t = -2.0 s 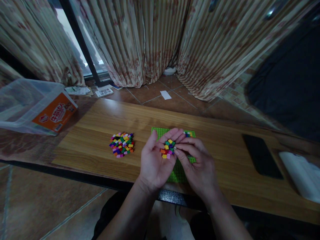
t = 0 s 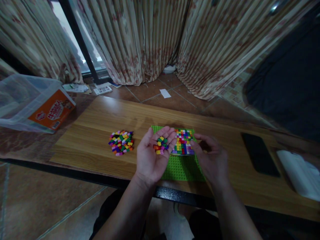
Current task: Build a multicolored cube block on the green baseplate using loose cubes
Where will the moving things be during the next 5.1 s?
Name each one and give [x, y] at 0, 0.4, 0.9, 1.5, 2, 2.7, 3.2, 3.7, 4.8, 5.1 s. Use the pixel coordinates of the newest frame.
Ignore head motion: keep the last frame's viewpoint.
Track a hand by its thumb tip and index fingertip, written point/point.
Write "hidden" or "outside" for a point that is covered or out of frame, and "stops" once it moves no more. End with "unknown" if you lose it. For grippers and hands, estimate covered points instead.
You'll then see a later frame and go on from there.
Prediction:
handful of multicolored cubes: [161, 145] [161, 145] [163, 146] [171, 152] [160, 146] [160, 146] [159, 145] [163, 146] [167, 148] [160, 145]
small yellow cube: hidden hidden hidden [175, 145] [200, 138] [187, 144] [188, 143] hidden hidden hidden
small yellow cube: hidden hidden hidden hidden hidden hidden hidden hidden [175, 147] [208, 139]
left hand: [153, 127]/[167, 127] [152, 127]/[167, 128] [154, 127]/[171, 126] [161, 129]/[184, 130] [152, 126]/[169, 127] [151, 126]/[168, 127] [152, 127]/[168, 127] [152, 126]/[171, 127] [156, 129]/[173, 129] [149, 126]/[166, 125]
right hand: [193, 141]/[193, 137] [191, 141]/[191, 138] [192, 141]/[190, 138] [179, 146]/[171, 141] [200, 141]/[199, 138] [188, 145]/[187, 144] [188, 145]/[191, 143] [193, 143]/[194, 141] [178, 149]/[176, 146] [210, 140]/[208, 136]

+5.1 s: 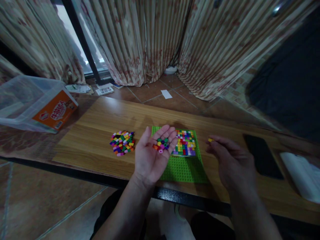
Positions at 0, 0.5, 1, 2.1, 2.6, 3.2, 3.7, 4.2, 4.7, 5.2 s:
handful of multicolored cubes: [161, 145] [163, 145] [162, 146] [163, 145] [163, 146] [164, 146] [165, 151] [167, 150] [159, 147] [160, 147]
small yellow cube: [210, 140] [196, 148] [194, 149] [192, 147] [192, 146] [193, 145] hidden hidden hidden hidden
small yellow cube: hidden hidden hidden hidden hidden [162, 145] [168, 147] [173, 144] [199, 147] [194, 147]
left hand: [150, 127]/[167, 126] [152, 127]/[169, 124] [152, 127]/[169, 126] [153, 127]/[169, 126] [153, 127]/[169, 128] [153, 127]/[171, 127] [156, 128]/[177, 127] [157, 129]/[176, 129] [150, 130]/[162, 130] [151, 131]/[162, 131]
right hand: [211, 141]/[210, 138] [198, 150]/[195, 145] [196, 149]/[195, 148] [191, 149]/[193, 147] [190, 149]/[194, 144] [193, 147]/[196, 144] [172, 152]/[164, 141] [179, 146]/[174, 143] [199, 147]/[199, 145] [193, 148]/[194, 147]

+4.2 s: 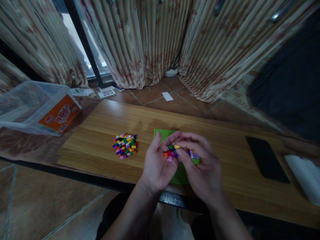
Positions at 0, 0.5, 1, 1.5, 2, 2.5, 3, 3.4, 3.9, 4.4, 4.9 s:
handful of multicolored cubes: [170, 153] [162, 150] [163, 150] [162, 150] [162, 150] [166, 150] [169, 151] [169, 152] [170, 152] [163, 150] [163, 150]
small yellow cube: [177, 147] [202, 149] [197, 149] [197, 149] [196, 148] hidden hidden hidden hidden hidden hidden
small green cube: hidden hidden hidden hidden hidden hidden [175, 153] [174, 152] [193, 145] [197, 145] [188, 148]
left hand: [160, 132]/[179, 132] [153, 133]/[165, 133] [154, 134]/[165, 134] [154, 133]/[165, 134] [154, 133]/[165, 134] [155, 131]/[172, 132] [157, 130]/[178, 131] [158, 131]/[180, 133] [158, 131]/[179, 133] [153, 131]/[168, 132] [153, 131]/[167, 133]
right hand: [182, 149]/[177, 146] [202, 150]/[202, 148] [196, 151]/[197, 150] [201, 145]/[198, 147] [196, 145]/[195, 148] [207, 142]/[202, 145] [179, 156]/[175, 149] [177, 156]/[171, 153] [196, 149]/[189, 139] [198, 147]/[194, 143] [189, 150]/[188, 146]

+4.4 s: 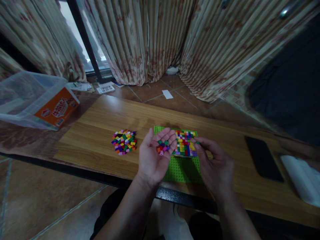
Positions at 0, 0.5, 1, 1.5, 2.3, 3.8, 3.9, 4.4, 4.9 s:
small green cube: [197, 143] [187, 145] [188, 145] [189, 145] hidden hidden hidden hidden hidden
small purple cube: hidden hidden hidden [166, 149] [172, 151] [191, 148] [191, 148] [192, 146] [193, 146]
left hand: [153, 128]/[168, 129] [153, 128]/[167, 130] [153, 128]/[167, 129] [153, 128]/[169, 130] [158, 127]/[178, 129] [152, 129]/[163, 130] stops
right hand: [197, 145]/[193, 141] [188, 148]/[187, 144] [189, 147]/[189, 143] [188, 147]/[189, 141] [174, 154]/[169, 148] [193, 149]/[190, 147] [193, 150]/[191, 147] [194, 145]/[195, 143] [193, 145]/[194, 144]

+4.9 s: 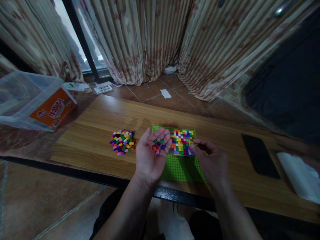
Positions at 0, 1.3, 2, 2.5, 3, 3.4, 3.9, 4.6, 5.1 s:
handful of multicolored cubes: [158, 146] [161, 146] [161, 146] [160, 146] [160, 145] [161, 146] [169, 148] [151, 146] [156, 148]
small green cube: hidden hidden hidden hidden hidden hidden [176, 144] [205, 136] [185, 142]
left hand: [150, 129]/[162, 130] [151, 127]/[168, 128] [150, 127]/[166, 128] [150, 127]/[166, 128] [150, 127]/[166, 127] [151, 127]/[167, 129] [156, 126]/[179, 128] [148, 130]/[158, 131] [153, 133]/[163, 134]
right hand: [191, 144]/[192, 143] [192, 147]/[190, 141] [194, 147]/[191, 144] [190, 148]/[187, 147] [190, 148]/[189, 147] [190, 148]/[188, 147] [181, 150]/[177, 142] [204, 139]/[204, 137] [188, 143]/[185, 143]

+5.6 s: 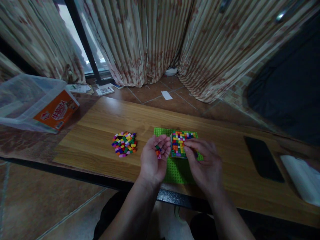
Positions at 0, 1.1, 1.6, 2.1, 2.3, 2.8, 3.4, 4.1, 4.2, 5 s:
small green cube: hidden [176, 149] [175, 148] [185, 143] [185, 142] [186, 143] hidden hidden hidden hidden
left hand: [157, 137]/[164, 137] [158, 135]/[167, 135] [157, 135]/[168, 135] [164, 140]/[171, 140] [165, 140]/[171, 140] [165, 140]/[170, 140] [166, 140]/[170, 140] [166, 140]/[170, 140] [166, 140]/[170, 140] [160, 135]/[169, 137]
right hand: [186, 148]/[183, 146] [177, 152]/[175, 148] [180, 151]/[174, 146] [189, 146]/[182, 142] [187, 145]/[181, 140] [188, 145]/[184, 142] [188, 142]/[187, 136] [188, 142]/[187, 136] [188, 141]/[187, 136] [198, 139]/[194, 136]

